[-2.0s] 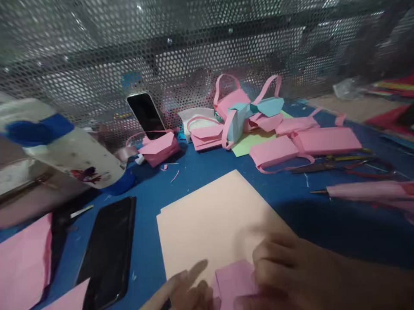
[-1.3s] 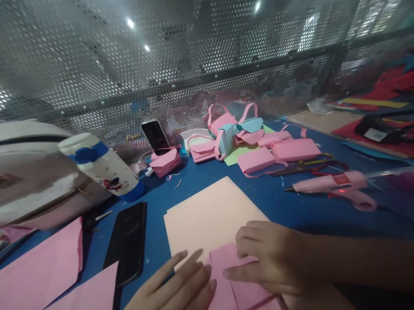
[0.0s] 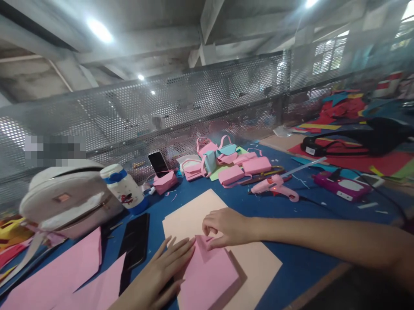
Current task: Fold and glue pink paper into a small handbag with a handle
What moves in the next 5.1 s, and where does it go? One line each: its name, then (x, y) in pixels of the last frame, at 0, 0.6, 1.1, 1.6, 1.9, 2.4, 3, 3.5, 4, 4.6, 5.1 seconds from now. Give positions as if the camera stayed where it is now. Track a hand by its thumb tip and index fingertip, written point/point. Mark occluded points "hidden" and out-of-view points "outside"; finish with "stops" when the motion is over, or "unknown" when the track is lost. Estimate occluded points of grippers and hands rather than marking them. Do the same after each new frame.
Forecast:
folded pink paper: (206, 274) (219, 252) (216, 251) (219, 253) (219, 253) (214, 253) stops
left hand: (181, 275)/(198, 248) (205, 230)/(205, 230) (205, 228)/(200, 235) (205, 229)/(208, 231) (205, 230)/(207, 234) (202, 228)/(203, 232) (202, 227)/(202, 233) (203, 228)/(205, 228) (203, 228)/(208, 226) stops
right hand: (207, 248)/(209, 236) (206, 221)/(210, 222) (202, 215)/(208, 220) (204, 219)/(204, 218) (208, 218)/(204, 215) (207, 220)/(206, 220) (206, 222)/(203, 220) (206, 223)/(202, 221) (205, 225)/(202, 223) stops

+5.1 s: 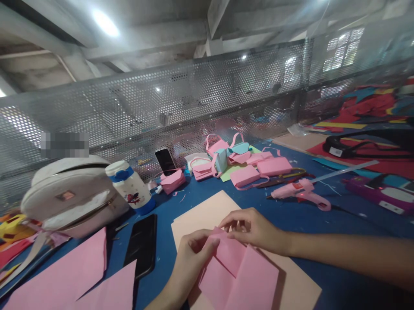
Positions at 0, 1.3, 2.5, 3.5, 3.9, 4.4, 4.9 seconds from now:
folded pink paper: (237, 274) (237, 273) (238, 271) (230, 273) (228, 264) (235, 266) (236, 263)
left hand: (222, 236)/(226, 235) (222, 237)/(226, 235) (223, 237)/(218, 253) (221, 238)/(224, 236) (215, 232)/(209, 220) (219, 236)/(213, 229) (221, 241)/(209, 238)
right hand: (226, 237)/(219, 230) (226, 237)/(220, 230) (226, 236)/(220, 230) (226, 246)/(221, 233) (226, 230)/(224, 223) (226, 228)/(229, 227) (226, 222)/(232, 223)

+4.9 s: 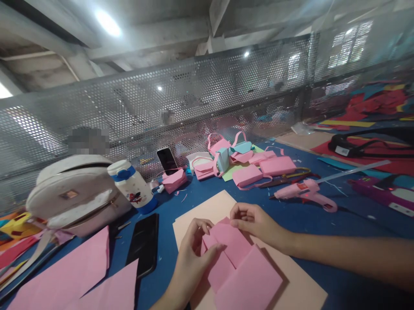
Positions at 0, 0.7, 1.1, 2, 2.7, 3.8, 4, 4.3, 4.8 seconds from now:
folded pink paper: (239, 265) (239, 268) (244, 269) (245, 272) (242, 275) (237, 277) (239, 278) (239, 275) (240, 281)
left hand: (223, 242)/(210, 239) (221, 239)/(218, 234) (222, 240)/(216, 235) (227, 244)/(232, 243) (227, 250)/(229, 249) (224, 247)/(230, 250) (226, 249)/(233, 252) (216, 241)/(225, 245) (218, 248)/(220, 241)
right hand: (228, 223)/(234, 224) (228, 226)/(234, 226) (227, 228)/(235, 228) (227, 232)/(232, 232) (229, 239)/(226, 236) (229, 256)/(226, 242) (231, 260)/(230, 253) (232, 253)/(235, 251) (231, 263)/(236, 259)

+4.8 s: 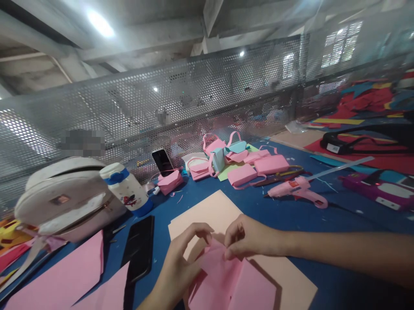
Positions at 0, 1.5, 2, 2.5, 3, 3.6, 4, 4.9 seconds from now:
folded pink paper: (232, 281) (237, 281) (236, 281) (236, 281) (239, 282) (240, 283) (240, 282) (240, 271)
left hand: (211, 248)/(213, 241) (218, 251)/(215, 261) (216, 252)/(222, 254) (212, 245)/(214, 262) (216, 251)/(211, 257) (220, 240)/(212, 261) (215, 239)/(210, 260) (212, 234)/(223, 232)
right hand: (223, 263)/(229, 259) (224, 258)/(227, 258) (222, 258)/(230, 254) (221, 261)/(232, 256) (218, 254)/(223, 251) (224, 251)/(230, 249) (222, 249)/(231, 247) (222, 236)/(222, 235)

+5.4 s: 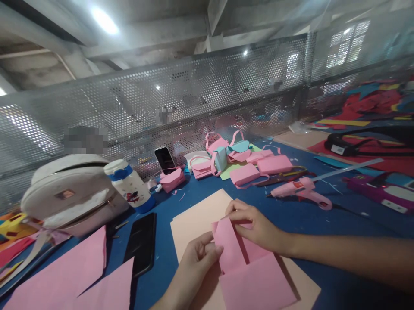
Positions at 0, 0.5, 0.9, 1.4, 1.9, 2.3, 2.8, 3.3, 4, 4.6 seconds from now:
folded pink paper: (249, 268) (255, 274) (256, 275) (257, 275) (257, 276) (253, 275) (253, 274) (254, 275) (246, 268) (249, 274)
left hand: (231, 246)/(236, 238) (235, 246)/(243, 261) (234, 246)/(240, 264) (234, 247)/(235, 268) (234, 249)/(237, 269) (227, 240)/(230, 267) (230, 243)/(225, 273) (230, 244)/(231, 273) (217, 234)/(227, 251) (219, 244)/(217, 238)
right hand: (226, 226)/(224, 237) (234, 234)/(216, 227) (228, 231)/(228, 239) (234, 237)/(223, 243) (239, 233)/(226, 245) (230, 233)/(222, 243) (224, 236)/(224, 228) (222, 238)/(227, 239) (227, 224)/(226, 224) (229, 238)/(229, 249)

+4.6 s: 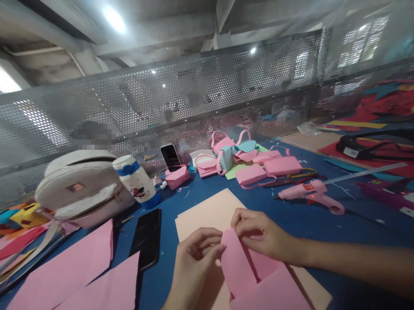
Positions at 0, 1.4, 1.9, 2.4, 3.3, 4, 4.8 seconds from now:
folded pink paper: (257, 276) (224, 243) (210, 231) (208, 248) (211, 245) (211, 250) (214, 245)
left hand: (226, 243)/(223, 237) (212, 237)/(222, 234) (196, 236)/(208, 225) (197, 239)/(208, 239) (204, 241)/(213, 238) (202, 241)/(214, 241) (205, 245)/(216, 242)
right hand: (236, 238)/(236, 249) (236, 216)/(230, 223) (219, 226)/(222, 230) (213, 227)/(217, 231) (215, 236)/(219, 227) (216, 233)/(215, 235) (211, 232)/(216, 231)

